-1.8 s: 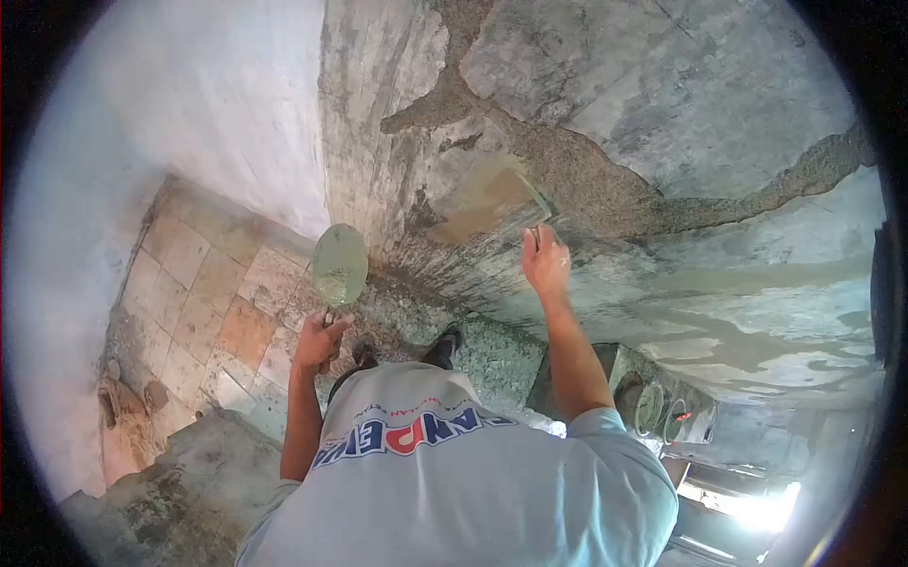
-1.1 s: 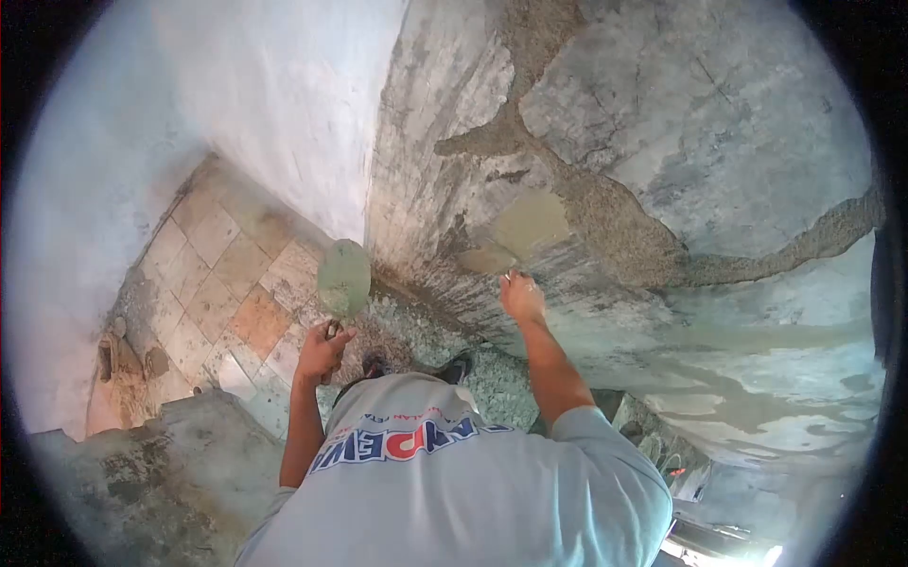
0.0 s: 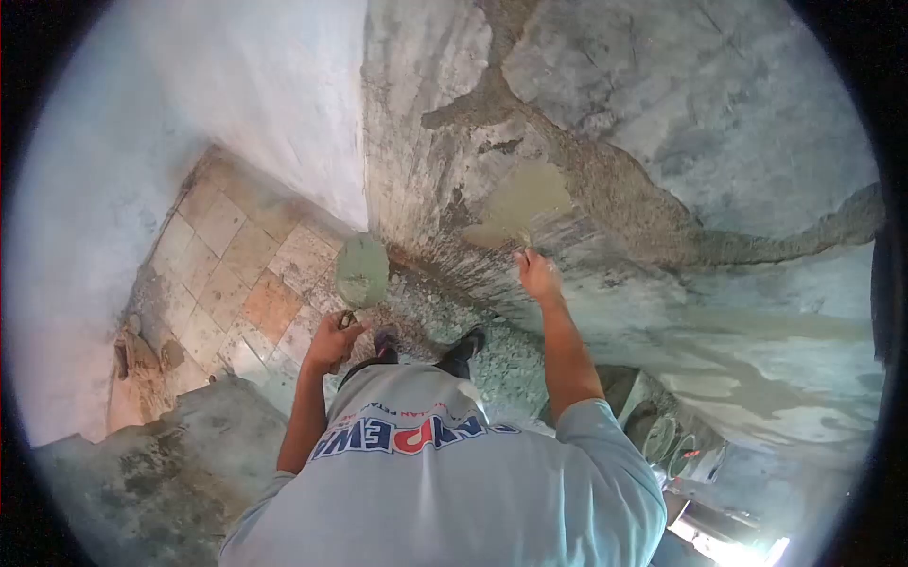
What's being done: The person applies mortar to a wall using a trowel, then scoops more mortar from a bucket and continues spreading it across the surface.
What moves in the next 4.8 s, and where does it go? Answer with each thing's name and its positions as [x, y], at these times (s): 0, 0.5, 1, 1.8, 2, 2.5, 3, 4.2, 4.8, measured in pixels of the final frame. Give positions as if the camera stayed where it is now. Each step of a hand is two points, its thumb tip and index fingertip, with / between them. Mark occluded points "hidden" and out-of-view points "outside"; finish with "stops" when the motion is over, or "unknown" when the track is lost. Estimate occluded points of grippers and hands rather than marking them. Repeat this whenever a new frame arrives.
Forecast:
large oval-bladed trowel: [362, 275] [380, 278] [371, 278] [371, 277] [360, 277] [358, 283] [375, 277] [412, 270] [386, 282]
small pointed trowel: [512, 235] [497, 250] [539, 222] [538, 211] [558, 204] [510, 223] [554, 199] [428, 293] [503, 250]
left hand: [366, 323]/[356, 329] [380, 327]/[369, 332] [372, 328]/[359, 333] [376, 325]/[364, 331] [362, 326]/[351, 331] [362, 329]/[352, 336] [375, 325]/[366, 328] [396, 328]/[392, 315] [377, 341]/[371, 336]
right hand: [518, 256]/[527, 253] [502, 272]/[508, 272] [532, 253]/[535, 258] [539, 243]/[548, 241] [562, 238]/[571, 234] [508, 250]/[519, 251] [551, 229]/[559, 228] [445, 330]/[452, 320] [509, 281]/[516, 276]

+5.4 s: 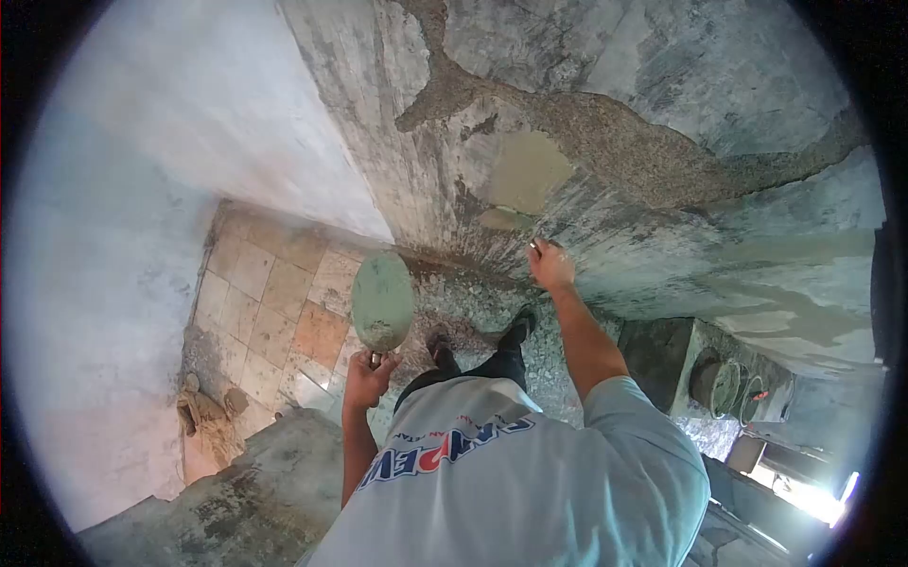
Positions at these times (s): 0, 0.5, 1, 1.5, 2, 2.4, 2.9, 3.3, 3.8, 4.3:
large oval-bladed trowel: [382, 308] [391, 290] [382, 299] [401, 293] [405, 290] [386, 297] [402, 293] [421, 301] [418, 318] [424, 309]
small pointed trowel: [514, 223] [526, 216] [519, 228] [565, 243] [524, 214] [554, 238] [539, 211] [519, 236] [530, 211] [525, 225]
left hand: [398, 356]/[388, 367] [402, 342]/[390, 350] [395, 351]/[387, 356] [408, 343]/[398, 350] [413, 342]/[404, 348] [399, 347]/[390, 355] [408, 347]/[401, 349] [418, 356]/[413, 349] [420, 367]/[417, 361] [424, 360]/[417, 360]
right hand: [530, 250]/[535, 241] [542, 243]/[548, 237] [529, 259]/[538, 259] [567, 267]/[576, 267] [537, 239]/[545, 240] [559, 263]/[567, 265] [547, 237]/[558, 238] [533, 270]/[541, 260] [545, 245]/[554, 231] [534, 256]/[540, 244]

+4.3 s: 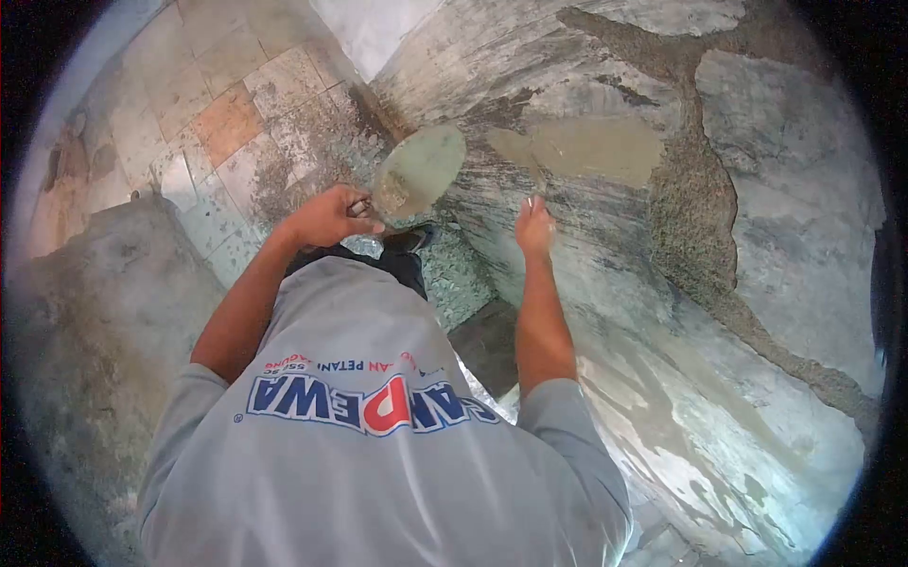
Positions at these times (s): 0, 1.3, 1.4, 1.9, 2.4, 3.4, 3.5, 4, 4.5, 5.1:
large oval-bladed trowel: [417, 174] [398, 250] [396, 256] [398, 260] [394, 260] [394, 265] [394, 266] [391, 263] [415, 269] [427, 264]
small pointed trowel: [538, 173] [516, 184] [531, 175] [536, 180] [547, 168] [573, 168] [590, 175] [535, 173] [613, 177] [579, 316]
left hand: [378, 229]/[364, 222] [374, 296]/[360, 296] [375, 299]/[360, 301] [377, 302]/[361, 304] [371, 304]/[354, 305] [372, 307]/[354, 308] [371, 308]/[353, 309] [368, 304]/[352, 303] [385, 312]/[370, 311] [394, 318]/[375, 317]
right hand: [523, 203]/[533, 198] [512, 210]/[522, 206] [517, 204]/[527, 200] [521, 205]/[528, 206] [535, 196]/[545, 195] [558, 192]/[566, 194] [571, 199]/[578, 201] [522, 199]/[529, 202] [597, 205]/[600, 207] [544, 347]/[546, 342]

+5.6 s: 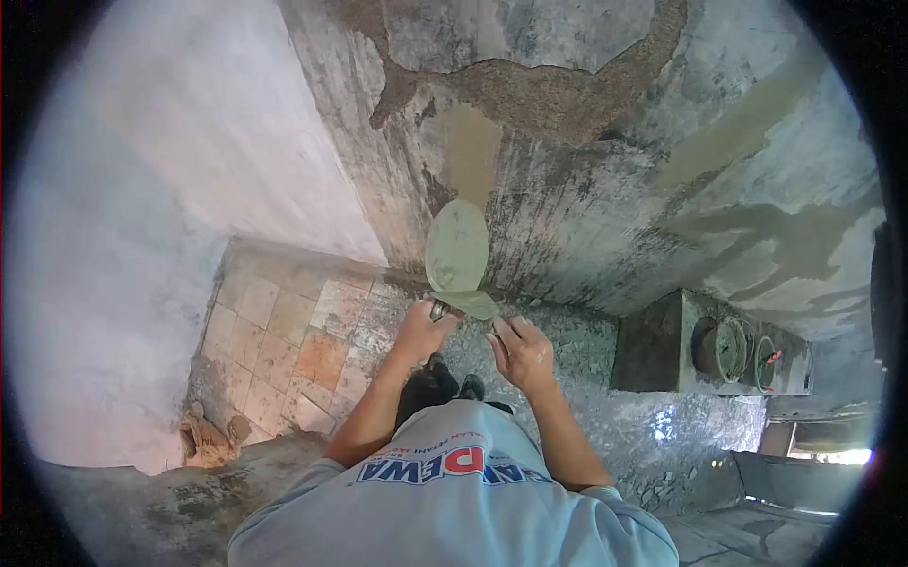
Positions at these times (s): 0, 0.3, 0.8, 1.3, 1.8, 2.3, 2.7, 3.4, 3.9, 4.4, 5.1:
large oval-bladed trowel: [455, 254] [465, 253] [457, 310] [428, 351] [422, 346] [422, 338] [418, 347] [427, 342] [422, 342] [426, 345] [427, 349]
small pointed trowel: [471, 303] [479, 300] [509, 231] [476, 220] [475, 210] [490, 211] [480, 214] [480, 212] [514, 217] [482, 210] [476, 231]
left hand: [459, 316]/[452, 303] [458, 323]/[454, 309] [441, 354]/[437, 344] [426, 387]/[421, 387] [426, 376]/[422, 376] [425, 368]/[421, 369] [425, 377]/[422, 378] stops
right hand: [495, 338]/[499, 322] [497, 323]/[500, 309] [526, 256]/[530, 245] [487, 238]/[492, 233] [489, 231]/[494, 227] [501, 227]/[508, 228] [492, 231]/[500, 230] [491, 231]/[497, 229] [521, 236]/[529, 237] [488, 228]/[495, 226] [487, 248]/[488, 243]

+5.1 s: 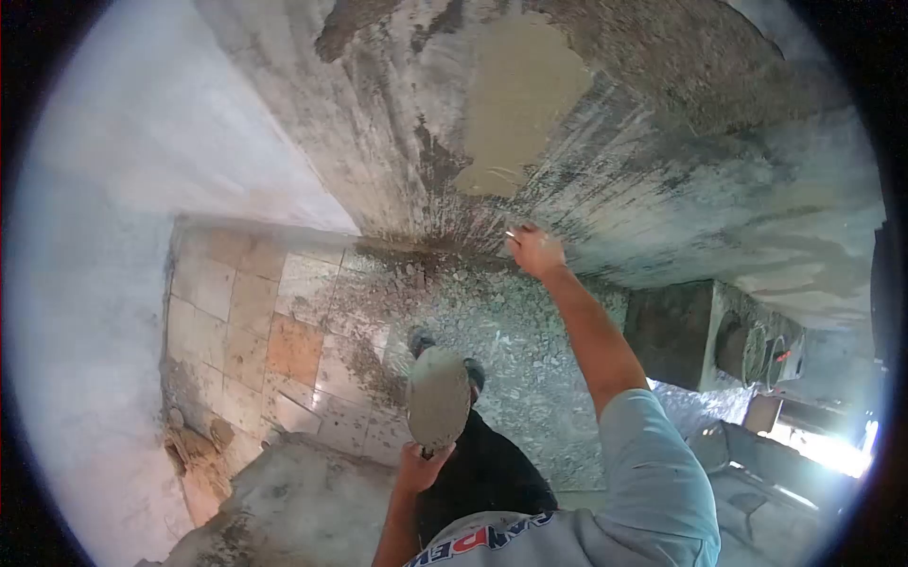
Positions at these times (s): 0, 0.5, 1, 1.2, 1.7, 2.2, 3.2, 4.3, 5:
small pointed trowel: [495, 215] [518, 188] [500, 199] [486, 203] [506, 179] [532, 168] [515, 207] [493, 186] [496, 200]
right hand: [512, 242]/[512, 233] [537, 225]/[541, 209] [520, 232]/[524, 219] [503, 233]/[507, 222] [520, 216]/[525, 207] [542, 216]/[545, 202] [534, 236]/[539, 230] [508, 217]/[520, 212] [508, 231]/[515, 222]

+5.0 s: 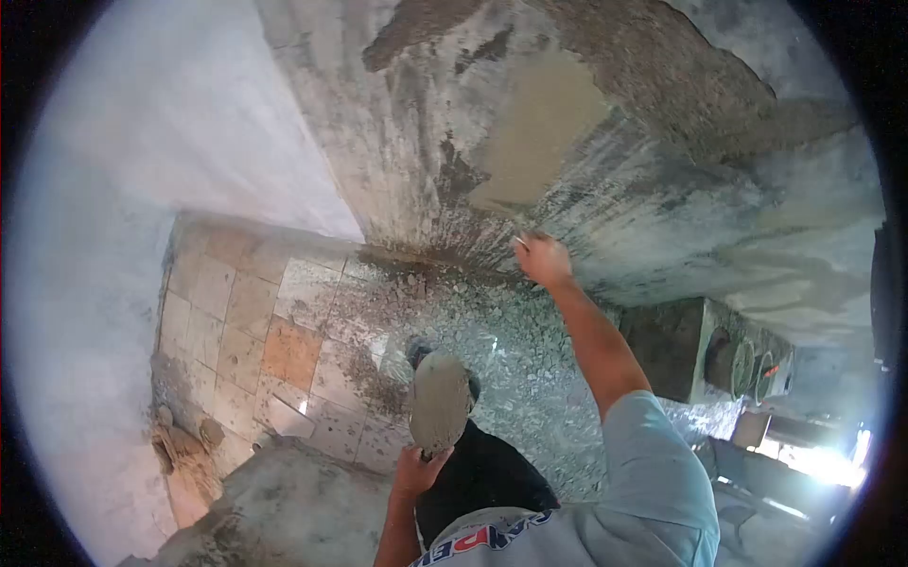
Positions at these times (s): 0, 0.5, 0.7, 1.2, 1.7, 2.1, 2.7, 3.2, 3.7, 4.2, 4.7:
large oval-bladed trowel: [438, 405] [435, 399] [449, 400] [447, 404] [437, 399] [455, 414] [524, 378] [627, 339] [645, 360] [747, 389] [752, 372]
small pointed trowel: [508, 215] [514, 187] [533, 172] [518, 222] [527, 198] [631, 186] [634, 400] [615, 487] [672, 462] [717, 435] [752, 410]
left hand: [448, 450]/[438, 449] [448, 444]/[437, 445] [457, 446]/[444, 446] [455, 449]/[441, 452] [449, 451]/[436, 450] [471, 469]/[461, 463] [525, 440]/[510, 439] [615, 390]/[595, 389] [631, 379]/[618, 378] [735, 406]/[727, 405] [744, 381]/[736, 390]
right hand: [518, 245]/[524, 236] [526, 219]/[532, 210] [542, 210]/[551, 201] [533, 244]/[540, 240] [541, 234]/[548, 227] [635, 226]/[639, 225] [550, 507]/[555, 508] [612, 490]/[600, 496] [571, 513]/[563, 516] [627, 501]/[618, 505] [742, 434]/[746, 427]

